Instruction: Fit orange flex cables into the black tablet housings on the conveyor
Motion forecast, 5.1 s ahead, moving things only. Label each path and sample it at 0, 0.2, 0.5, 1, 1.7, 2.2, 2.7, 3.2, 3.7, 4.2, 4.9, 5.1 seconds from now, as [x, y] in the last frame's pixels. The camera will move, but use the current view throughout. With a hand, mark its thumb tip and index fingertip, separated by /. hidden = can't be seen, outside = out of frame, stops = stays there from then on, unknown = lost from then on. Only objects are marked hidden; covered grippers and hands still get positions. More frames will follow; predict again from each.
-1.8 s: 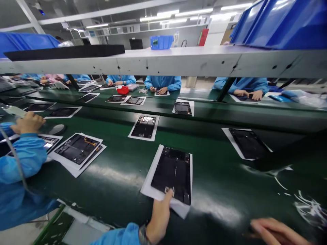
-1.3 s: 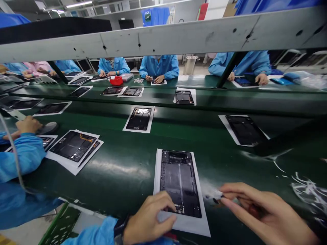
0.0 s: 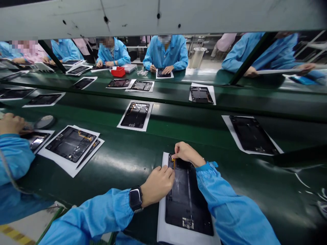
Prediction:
orange flex cable: [174, 163] [173, 164] [172, 167] [172, 163] [173, 164] [173, 167] [173, 166] [172, 168] [173, 169] [173, 171] [174, 167] [174, 166]
small dark brown pressing tool: hidden hidden hidden hidden hidden hidden hidden hidden hidden hidden [196, 178] [188, 181]
left hand: [170, 178]/[171, 176] [171, 177]/[171, 176] [170, 188]/[171, 178] [170, 183]/[171, 179] [170, 177]/[174, 174] [172, 178]/[177, 175] [173, 179]/[178, 176] [173, 182]/[177, 179] [172, 183]/[176, 179] [175, 190]/[177, 177] [172, 190]/[176, 182] [172, 189]/[175, 182]
right hand: [173, 157]/[176, 155] [173, 158]/[176, 154] [174, 159]/[176, 155] [174, 174]/[172, 176] [177, 171]/[176, 171] [173, 161]/[176, 160] [172, 158]/[177, 158] [173, 159]/[180, 157] [173, 159]/[181, 157] [178, 154]/[180, 156] [189, 176]/[190, 179] [189, 181]/[186, 180]

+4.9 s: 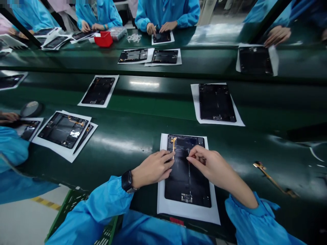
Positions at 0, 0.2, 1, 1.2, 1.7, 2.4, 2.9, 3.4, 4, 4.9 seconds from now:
black tablet housing on white sheet: [188, 170] [188, 170] [188, 170] [188, 170] [188, 170] [188, 170] [188, 170] [182, 166] [171, 160] [192, 101]
black tablet housing on white sheet: [217, 103] [217, 103] [217, 103] [217, 103] [217, 103] [217, 103] [217, 103] [217, 103] [217, 103] [168, 98]
orange flex cable: [174, 147] [173, 147] [172, 150] [171, 150] [171, 151] [171, 151] [171, 150] [183, 93] stops
orange flex cable: [273, 182] [273, 182] [273, 182] [273, 182] [273, 182] [273, 182] [273, 182] [273, 182] [258, 165] [257, 158]
small dark brown pressing tool: [197, 158] [188, 162] [172, 164] [172, 165] [172, 165] [171, 165] hidden hidden hidden [287, 167]
left hand: [171, 170]/[175, 163] [171, 169]/[175, 162] [168, 172]/[171, 151] [169, 172]/[171, 151] [169, 173]/[171, 150] [169, 172]/[171, 151] [168, 172]/[171, 151] [177, 138]/[178, 134] [191, 126]/[189, 127] [166, 118]/[168, 115]
right hand: [189, 157]/[190, 159] [189, 162]/[186, 161] [181, 166]/[176, 166] [176, 166]/[172, 166] [174, 167]/[171, 165] [177, 165]/[174, 167] [172, 165]/[169, 165] [218, 152]/[218, 154] [260, 162]/[258, 162] [273, 156]/[267, 152]

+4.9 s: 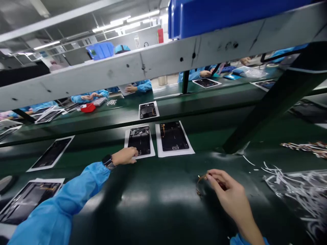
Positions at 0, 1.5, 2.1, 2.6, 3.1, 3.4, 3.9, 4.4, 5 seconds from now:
black tablet housing on white sheet: [139, 141] [151, 233] [152, 228] [153, 232] stops
orange flex cable: [200, 181] [192, 212] [175, 242] [124, 232] [130, 202] [132, 202] [132, 201] [132, 202] [135, 201]
small dark brown pressing tool: [221, 183] [234, 224] outside [149, 212] hidden hidden hidden hidden hidden
left hand: [135, 160]/[136, 158] outside/[146, 233] [142, 181]/[141, 183] outside/[138, 217] [126, 219]/[129, 212] [129, 218]/[132, 213] [129, 221]/[134, 214] [130, 223]/[135, 218] [132, 225]/[137, 221]
right hand: [208, 176]/[208, 173] [203, 212]/[207, 198] [190, 242]/[190, 224] [134, 211]/[136, 210] [136, 189]/[135, 191] [137, 190]/[138, 187] [138, 193]/[140, 187] [138, 191]/[140, 187] [138, 192]/[142, 185]

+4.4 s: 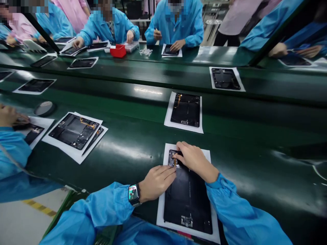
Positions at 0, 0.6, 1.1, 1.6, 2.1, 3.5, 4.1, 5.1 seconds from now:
orange flex cable: [175, 163] [170, 166] [169, 167] [169, 171] [172, 169] [182, 165] stops
left hand: [173, 178]/[176, 176] [174, 180]/[176, 178] [175, 180]/[176, 178] [173, 177]/[177, 172] [170, 183]/[175, 177] [168, 184]/[176, 163] stops
right hand: [176, 155]/[179, 152] [175, 155]/[180, 151] [175, 155]/[181, 151] [183, 151]/[184, 150] [186, 158]/[183, 161] [179, 184]/[171, 181] stops

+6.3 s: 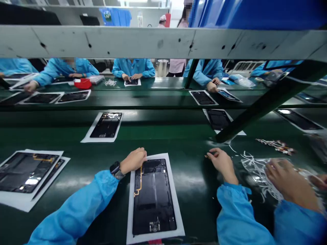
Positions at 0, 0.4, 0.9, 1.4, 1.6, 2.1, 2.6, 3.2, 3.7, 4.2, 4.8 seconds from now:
black tablet housing on white sheet: [153, 195] [147, 168] [151, 123] [145, 121] stops
black tablet housing on white sheet: [219, 119] [219, 119] [219, 119] [214, 116] [213, 119] [175, 156] [166, 194] stops
orange flex cable: [207, 156] [208, 154] [206, 151] [214, 150] [213, 153] [219, 180] [198, 200] [154, 193] [150, 165] stops
small dark brown pressing tool: hidden hidden hidden hidden hidden hidden [232, 192] [177, 184] hidden hidden hidden
left hand: [146, 158]/[144, 160] [144, 141]/[148, 141] [163, 109]/[161, 106] [214, 133]/[212, 129] [211, 130]/[210, 128] [159, 173]/[162, 173] [150, 226]/[154, 215] [150, 157]/[152, 156] [147, 179]/[152, 172] [148, 183]/[153, 180] [151, 181]/[152, 182]
right hand: [207, 153]/[209, 153] [209, 153]/[210, 155] [203, 150]/[202, 154] [209, 149]/[208, 152] [216, 150]/[213, 151] [234, 163]/[233, 161] [209, 191]/[209, 188] [160, 188]/[160, 187] [154, 158]/[156, 160] [154, 160]/[153, 161] [154, 160]/[157, 156]

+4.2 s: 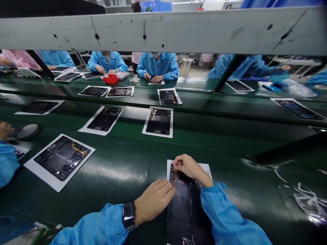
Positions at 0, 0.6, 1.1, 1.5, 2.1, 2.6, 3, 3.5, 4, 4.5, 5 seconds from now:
orange flex cable: [174, 177] [176, 175] [176, 179] [177, 180] [176, 179] [177, 179] [177, 179] [177, 179] [177, 180] [178, 180] [176, 184]
left hand: [171, 194]/[175, 191] [174, 193]/[174, 193] [175, 194]/[178, 192] [175, 194]/[177, 192] [173, 195]/[177, 195] [174, 195]/[179, 193] [177, 197]/[178, 194] [177, 198]/[178, 194] [180, 202]/[179, 194] [173, 201]/[178, 194] [172, 201]/[178, 190]
right hand: [176, 167]/[175, 168] [176, 167]/[180, 163] [176, 170]/[178, 164] [176, 171]/[178, 165] [177, 170]/[180, 164] [177, 169]/[180, 164] [177, 169]/[180, 163] [177, 169]/[180, 163] [177, 169]/[180, 163] [194, 166]/[185, 167] [187, 195]/[184, 196]

